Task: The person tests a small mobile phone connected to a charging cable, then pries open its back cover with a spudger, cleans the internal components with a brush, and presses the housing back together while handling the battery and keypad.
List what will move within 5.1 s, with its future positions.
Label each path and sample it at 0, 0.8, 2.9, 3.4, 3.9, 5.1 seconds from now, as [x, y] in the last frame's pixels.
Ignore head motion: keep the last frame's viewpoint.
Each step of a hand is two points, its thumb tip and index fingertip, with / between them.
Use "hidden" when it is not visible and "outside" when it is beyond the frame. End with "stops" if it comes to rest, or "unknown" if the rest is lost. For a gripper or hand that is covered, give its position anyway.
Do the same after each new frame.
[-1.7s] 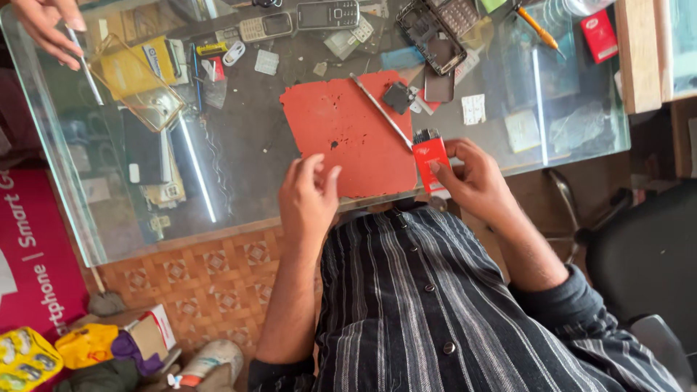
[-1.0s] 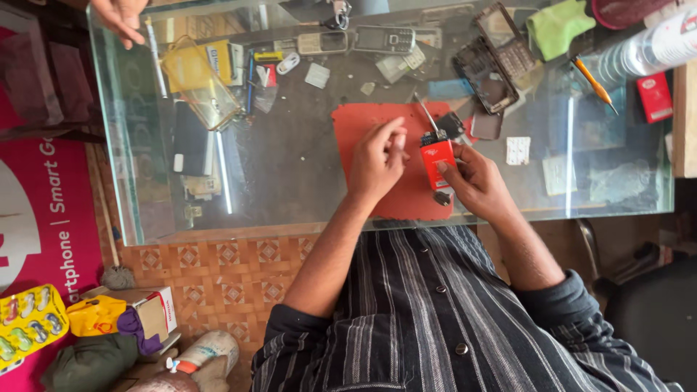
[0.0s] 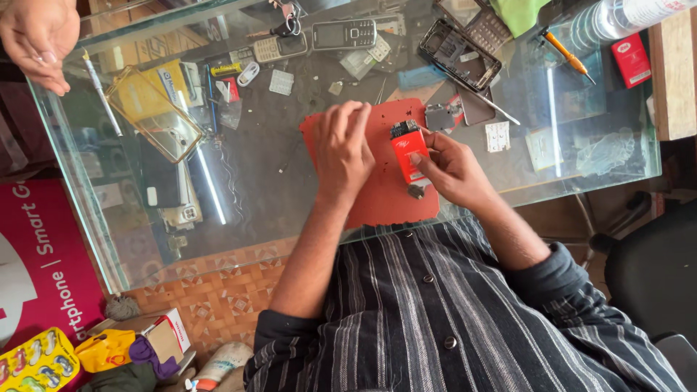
red phone battery: [412, 156] [401, 149] [509, 128] stops
phone circuit board with screen: [405, 131] [400, 121] [479, 117] stops
black phone housing frame: [460, 54] [460, 54] [384, 170] [277, 268] [205, 356] [9, 343]
left hand: [360, 124]/[366, 97] [409, 150]/[402, 126] [397, 193]/[392, 159] [265, 323]/[241, 251] outside/[170, 334] outside
right hand: [406, 145]/[401, 134] [408, 149]/[399, 132] [665, 110]/[650, 113] [511, 277]/[499, 262] [306, 275]/[297, 273] unknown

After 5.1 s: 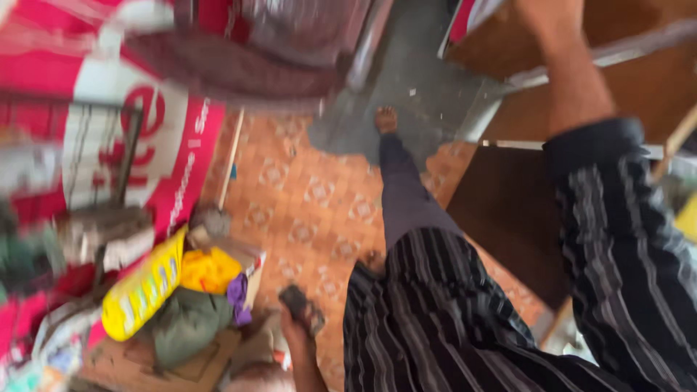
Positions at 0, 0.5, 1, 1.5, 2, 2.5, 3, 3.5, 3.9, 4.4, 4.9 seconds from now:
black phone housing frame: [302, 309] [313, 274] [329, 224] [352, 148] outside outside outside outside outside outside outside
green toothbrush: hidden hidden outside [540, 226] outside outside outside outside outside outside outside
left hand: [271, 283]/[287, 268] [242, 67]/[264, 86] [123, 47]/[157, 48] [313, 126]/[363, 110] outside outside outside outside outside outside outside

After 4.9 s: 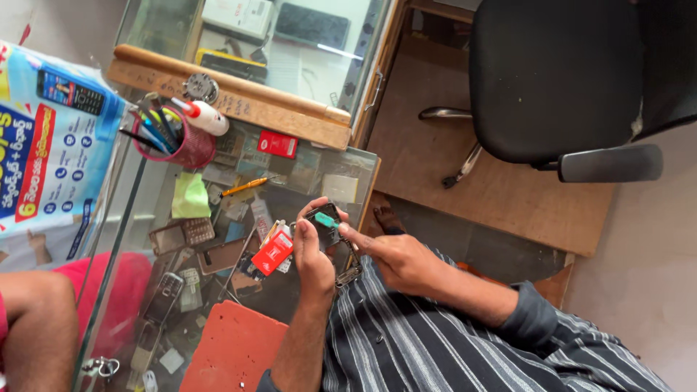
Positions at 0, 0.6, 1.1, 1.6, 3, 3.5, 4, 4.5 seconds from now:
black phone housing frame: [333, 244] [340, 246] [339, 256] [327, 258] [289, 256] [297, 271] [269, 310] [234, 328]
green toothbrush: [340, 229] [354, 234] [346, 228] [348, 237] [316, 267] [295, 252] [266, 293] [260, 321]
left hand: [302, 219]/[324, 200] [299, 226]/[320, 205] [289, 237]/[315, 211] [282, 238]/[308, 212] [244, 261]/[266, 221] [242, 280]/[265, 240] [209, 319]/[232, 278] [178, 335]/[204, 291]
right hand: [376, 256]/[344, 223] [384, 260]/[348, 233] [382, 263]/[342, 242] [384, 250]/[341, 231] [364, 270]/[315, 259] [353, 254]/[301, 252] [320, 299]/[270, 295] [307, 320]/[256, 314]

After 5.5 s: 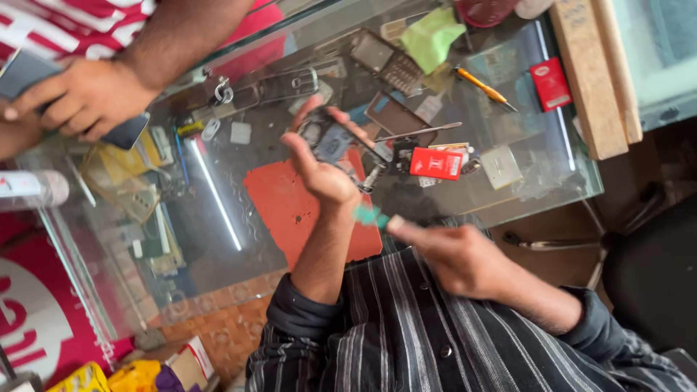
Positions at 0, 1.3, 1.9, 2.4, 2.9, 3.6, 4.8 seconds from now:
phone circuit board with screen: [404, 159] [404, 159] [404, 159] [404, 159] [404, 159] [404, 159] [423, 159]
black phone housing frame: [341, 148] [391, 225] [348, 223] [325, 218] [354, 205] [326, 205] [324, 202]
green toothbrush: [380, 220] [414, 200] [447, 182] [491, 89] [361, 183] [503, 82] [493, 92]
left hand: [283, 138]/[323, 97] [368, 166]/[415, 193] [312, 179]/[373, 187] [286, 180]/[359, 187] [327, 161]/[373, 166] [294, 184]/[349, 175] [324, 183]/[313, 160]
right hand: [437, 236]/[403, 198] [467, 221]/[420, 195] [499, 216]/[465, 186] [518, 135]/[511, 96] [420, 206]/[378, 185] [510, 121]/[497, 86] [426, 172]/[431, 135]

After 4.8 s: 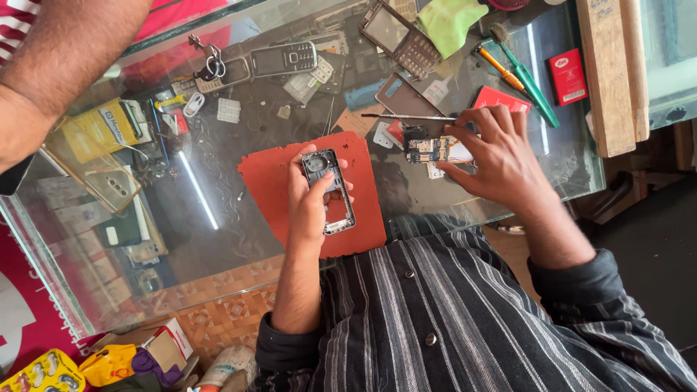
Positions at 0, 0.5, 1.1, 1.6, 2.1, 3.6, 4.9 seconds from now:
phone circuit board with screen: [436, 150] [447, 148] [395, 195] [402, 212] [404, 228] [406, 233] [411, 244]
black phone housing frame: [328, 192] [348, 196] [388, 182] [395, 200] [399, 198] [409, 201] [421, 213]
left hand: [328, 172]/[315, 146] [335, 166]/[341, 146] [350, 154]/[390, 139] [360, 171]/[397, 155] [367, 173]/[407, 158] [381, 176]/[424, 165] [409, 202]/[433, 189]
right hand: [439, 165]/[448, 126] [444, 162]/[446, 144] [431, 223]/[399, 207] [411, 219]/[421, 175] [426, 229]/[421, 194] [433, 195]/[427, 179] [429, 203]/[429, 188]

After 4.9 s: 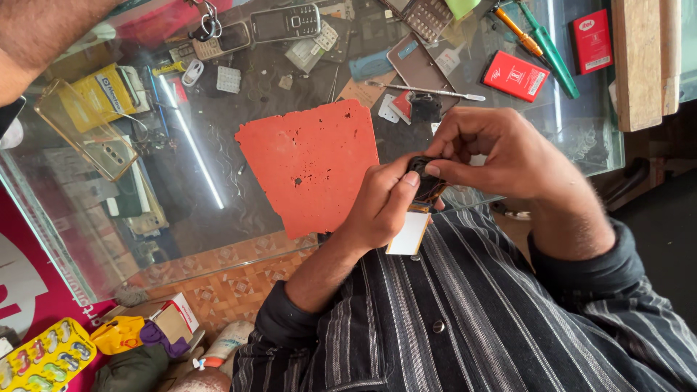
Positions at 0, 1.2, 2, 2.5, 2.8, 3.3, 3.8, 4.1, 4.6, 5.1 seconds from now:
phone circuit board with screen: [413, 218] [411, 221] [412, 204] [453, 216] [471, 227] [458, 217] [457, 212] [456, 208] [463, 211] [462, 211]
black phone housing frame: [425, 185] [422, 187] [420, 170] [468, 184] [483, 194] [473, 182] stops
left hand: [412, 173]/[438, 160] [414, 177]/[430, 166] [415, 152]/[434, 140] [451, 163]/[484, 146] [471, 193]/[498, 150] [460, 179]/[484, 127] [462, 173]/[483, 122] [468, 159]/[486, 127] [472, 160]/[492, 137] [470, 157]/[490, 137]
right hand: [433, 174]/[434, 158] [428, 175]/[423, 161] [455, 169]/[453, 141] [495, 185]/[505, 171] [501, 181]/[511, 168] [488, 173]/[500, 158] [477, 157]/[496, 146] [486, 167]/[486, 150] [488, 162]/[508, 149] [493, 157]/[511, 149]

